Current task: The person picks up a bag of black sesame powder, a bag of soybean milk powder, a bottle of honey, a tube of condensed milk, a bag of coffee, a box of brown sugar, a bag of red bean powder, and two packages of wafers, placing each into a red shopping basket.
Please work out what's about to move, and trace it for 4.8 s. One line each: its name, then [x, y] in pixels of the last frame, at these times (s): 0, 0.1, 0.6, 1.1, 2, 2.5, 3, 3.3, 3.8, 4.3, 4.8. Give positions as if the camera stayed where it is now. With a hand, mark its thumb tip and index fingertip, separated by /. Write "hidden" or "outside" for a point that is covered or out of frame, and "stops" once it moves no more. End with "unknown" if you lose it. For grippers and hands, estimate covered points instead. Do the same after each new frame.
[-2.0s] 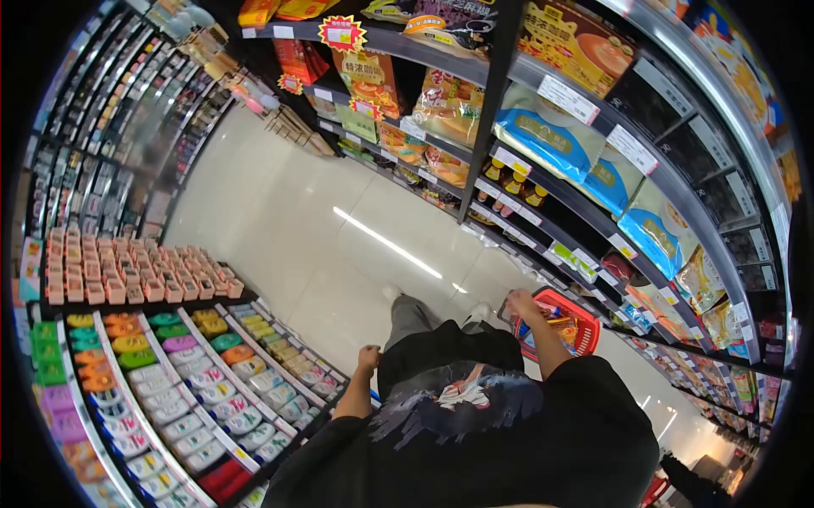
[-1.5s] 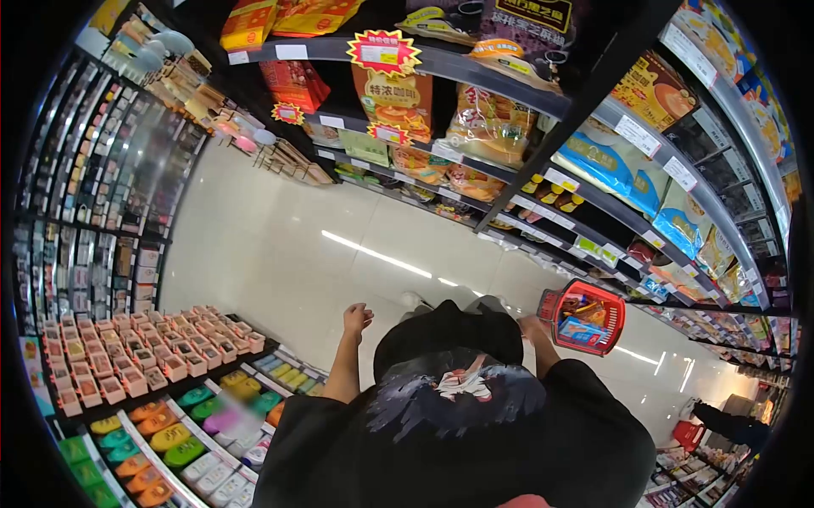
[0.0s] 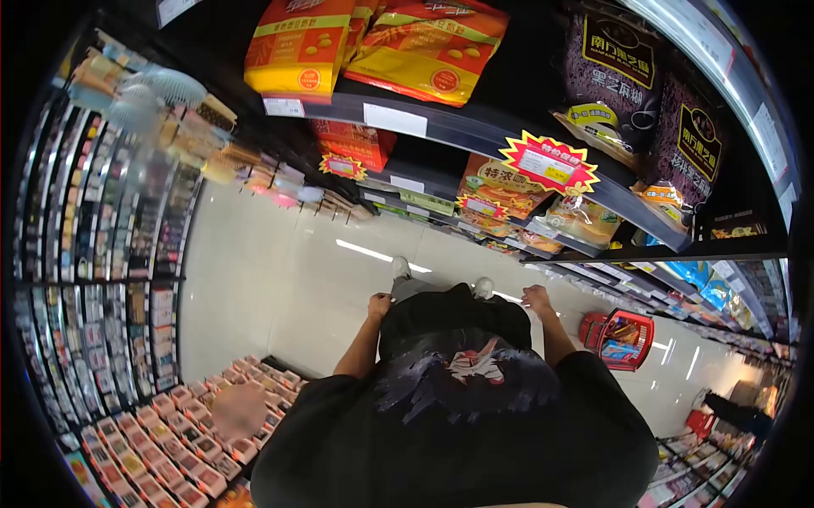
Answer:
red twin bag of red bean powder: [355, 141] [355, 141] [355, 141] [355, 141] [355, 141] [355, 141] [355, 141] [352, 143] [356, 142] [410, 211] [480, 286]
left hand: [391, 294]/[390, 297] [378, 275]/[378, 279] [325, 151]/[325, 137] [309, 109]/[300, 76] [322, 135]/[322, 111] [350, 191]/[352, 170] [335, 165]/[332, 148] [332, 142]/[328, 127] [338, 202]/[341, 193] [349, 201]/[371, 195] [434, 281]/[457, 240]
right hand: [522, 288]/[523, 291] [510, 287]/[510, 290] [434, 215]/[433, 211] [365, 127]/[370, 105] [384, 109]/[401, 77] [375, 116]/[398, 91] [364, 159]/[376, 142] [362, 125]/[375, 117] [381, 149]/[386, 146] [447, 211]/[446, 206] [548, 308]/[543, 291]

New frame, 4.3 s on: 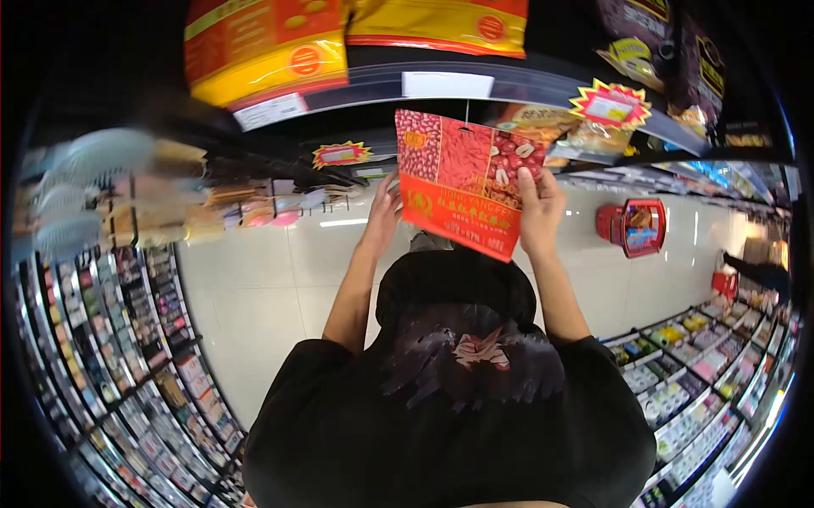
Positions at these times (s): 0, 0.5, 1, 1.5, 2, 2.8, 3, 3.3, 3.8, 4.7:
red twin bag of red bean powder: [466, 182] [610, 256] [681, 301] [677, 274] [695, 266] [686, 312] [673, 296] [710, 290] [739, 278] [730, 283]
left hand: [387, 194]/[399, 176] [533, 252]/[528, 198] [633, 331]/[634, 263] [629, 291]/[619, 247] [672, 283]/[664, 233] [686, 280]/[687, 274] [678, 274]/[679, 271] [689, 263]/[690, 263] [717, 269]/[714, 260] [726, 279]/[724, 276]
right hand: [523, 175]/[518, 169] [652, 249]/[641, 234] [695, 270]/[690, 266] [696, 286]/[679, 266] [685, 310]/[677, 285] [730, 342]/[723, 319] [722, 317]/[714, 297] [738, 310]/[736, 299] [739, 290]/[735, 290] [740, 283]/[743, 268]

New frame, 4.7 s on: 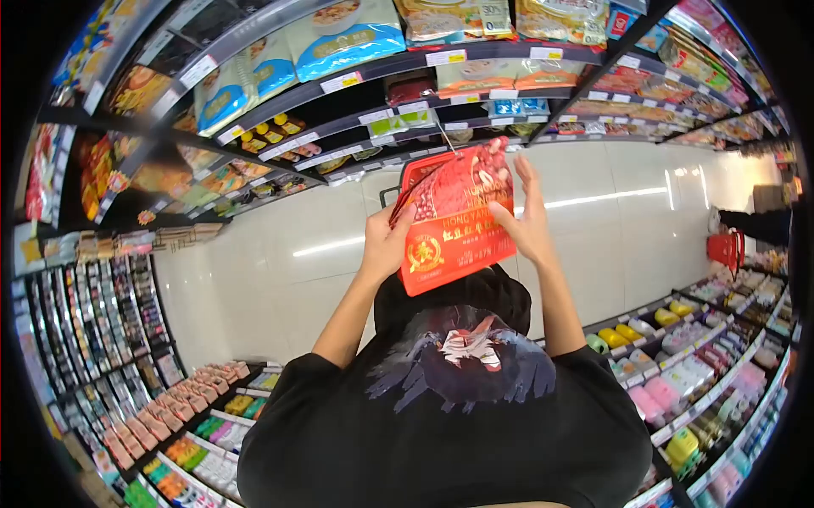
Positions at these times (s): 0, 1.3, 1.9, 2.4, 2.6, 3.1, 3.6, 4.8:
red twin bag of red bean powder: [458, 216] [447, 215] [447, 202] [441, 194] stops
left hand: [410, 210]/[413, 206] [427, 225]/[426, 219] [432, 214]/[422, 217] [436, 234]/[431, 230] [451, 251]/[448, 250] [435, 258]/[436, 257] [425, 286]/[429, 286] [551, 190]/[545, 192]
right hand: [495, 202]/[516, 160] [473, 210]/[465, 216] [464, 201]/[471, 207] [489, 215]/[493, 215] [519, 224]/[526, 228] [539, 244]/[541, 249] [557, 265]/[558, 268] [624, 228]/[620, 233]

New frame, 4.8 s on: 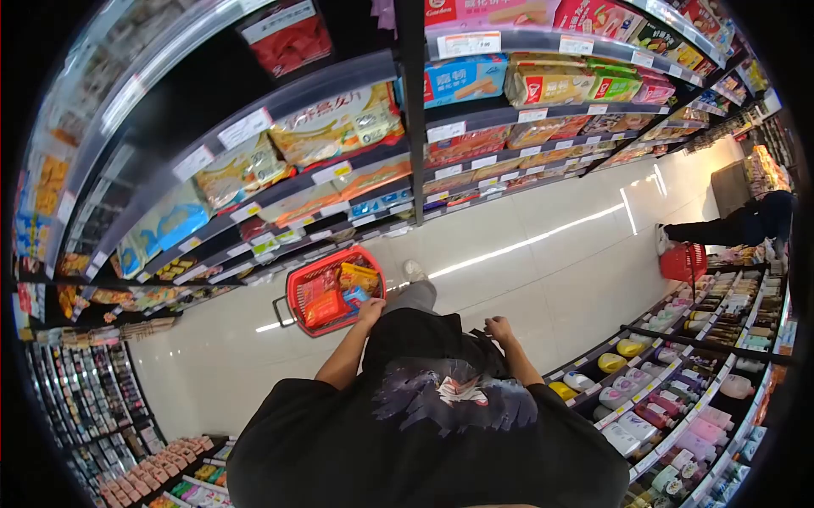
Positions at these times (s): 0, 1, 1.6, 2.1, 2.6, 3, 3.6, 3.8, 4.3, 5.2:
red shopping basket: [336, 290] [336, 290] [336, 290] [336, 290] [337, 292] [320, 290] [335, 289] [351, 290] [371, 282] [424, 243]
left hand: [385, 302]/[384, 302] [416, 319]/[417, 322] [413, 360]/[413, 360] [335, 357]/[336, 356] [302, 327]/[307, 329] [294, 326]/[299, 330] [333, 285]/[333, 287] [364, 272]/[364, 279] [442, 264]/[438, 269] [489, 222]/[487, 230]
right hand: [486, 320]/[485, 325] [535, 251]/[536, 256] [492, 271]/[495, 275] [487, 305]/[489, 307] [526, 348]/[525, 356] [496, 353]/[496, 351] [528, 354]/[526, 358] [548, 351]/[546, 356] [578, 281]/[575, 285] [601, 221]/[600, 225]

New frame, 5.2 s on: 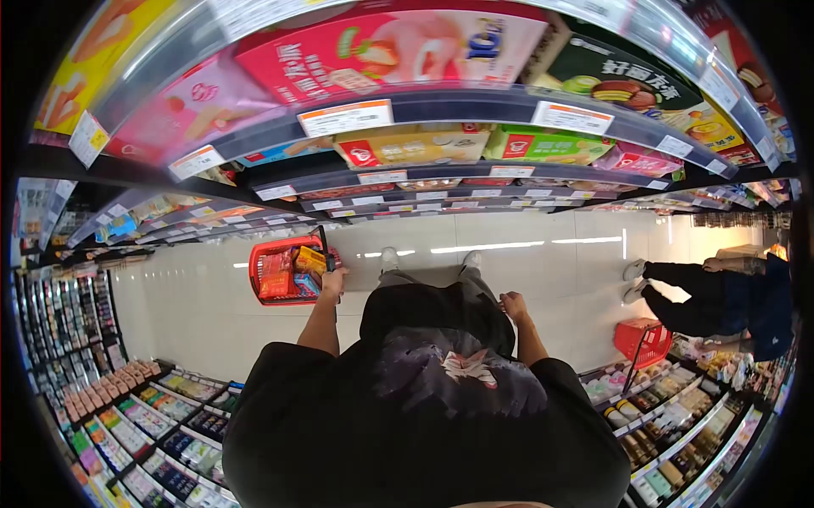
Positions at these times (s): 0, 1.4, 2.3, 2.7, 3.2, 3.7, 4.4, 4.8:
red shopping basket: [294, 269] [384, 257] [378, 261] stops
green package of lemon wafers: [549, 144] [549, 144] [549, 144] [549, 144] [549, 144] [555, 145] [552, 160] [545, 157]
left hand: [346, 270]/[340, 278] [342, 265]/[320, 266] [458, 187]/[455, 178] [537, 162]/[535, 130] [553, 157]/[553, 128] [556, 169]/[558, 137] [533, 170]/[549, 134] [530, 167]/[543, 134]
right hand: [501, 296]/[500, 300] [535, 269]/[534, 273] [559, 220]/[558, 217] [609, 171]/[620, 154] [587, 163]/[597, 134] [590, 174]/[601, 140] [590, 180]/[598, 145] [590, 170]/[586, 151]

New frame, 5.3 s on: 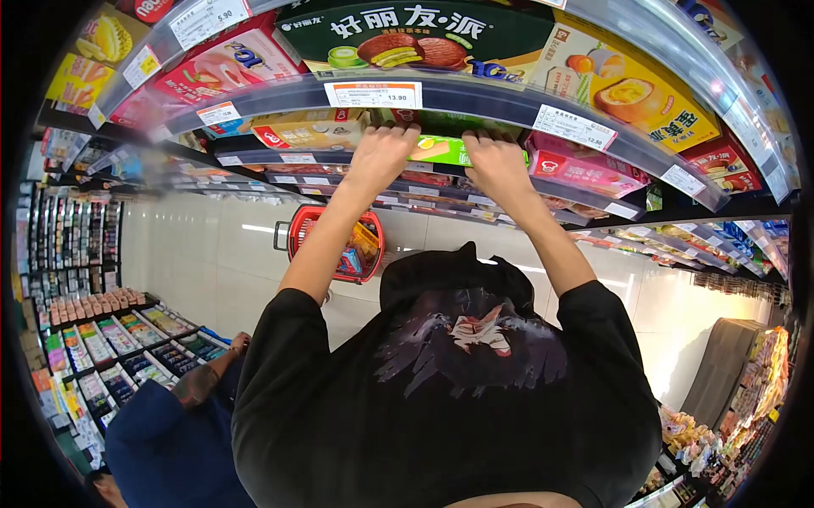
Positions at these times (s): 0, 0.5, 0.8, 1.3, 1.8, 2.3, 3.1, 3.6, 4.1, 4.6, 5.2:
green package of lemon wafers: [441, 150] [432, 153] [444, 208] [425, 216] [396, 201] [381, 213] [431, 277] [399, 306] [323, 277] [294, 276] [309, 282]
left hand: [403, 145]/[410, 133] [398, 164]/[392, 122] [353, 192]/[382, 141] [352, 196]/[377, 186] [301, 173]/[330, 165] [277, 174]/[313, 165] [344, 286]/[363, 257] [306, 333]/[325, 304] [226, 298]/[244, 275] [212, 276]/[210, 245] [287, 281]/[290, 274]
right hand: [477, 164]/[473, 139] [482, 174]/[485, 149] [495, 208]/[492, 182] [456, 215]/[452, 190] [454, 191]/[466, 178] [433, 229]/[447, 192] outside outside [349, 474]/[332, 465] [298, 308]/[315, 284] [296, 289]/[306, 282]

